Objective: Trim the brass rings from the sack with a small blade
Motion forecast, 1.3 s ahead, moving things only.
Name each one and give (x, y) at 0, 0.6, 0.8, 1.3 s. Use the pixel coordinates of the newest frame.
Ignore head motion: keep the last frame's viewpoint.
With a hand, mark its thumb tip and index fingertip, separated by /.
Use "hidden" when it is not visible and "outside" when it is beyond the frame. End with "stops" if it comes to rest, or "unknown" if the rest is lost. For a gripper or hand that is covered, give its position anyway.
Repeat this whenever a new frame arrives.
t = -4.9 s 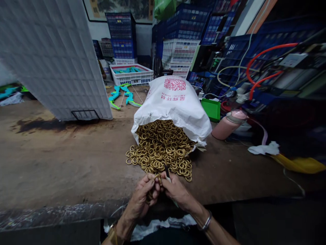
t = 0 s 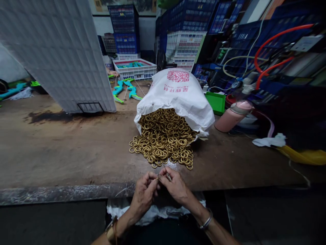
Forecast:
small dark blade: (169, 177) (170, 172) (163, 179) (161, 173)
right hand: (160, 175)/(161, 178) (163, 173)/(161, 177) (166, 183)/(160, 181) (171, 178)/(164, 172)

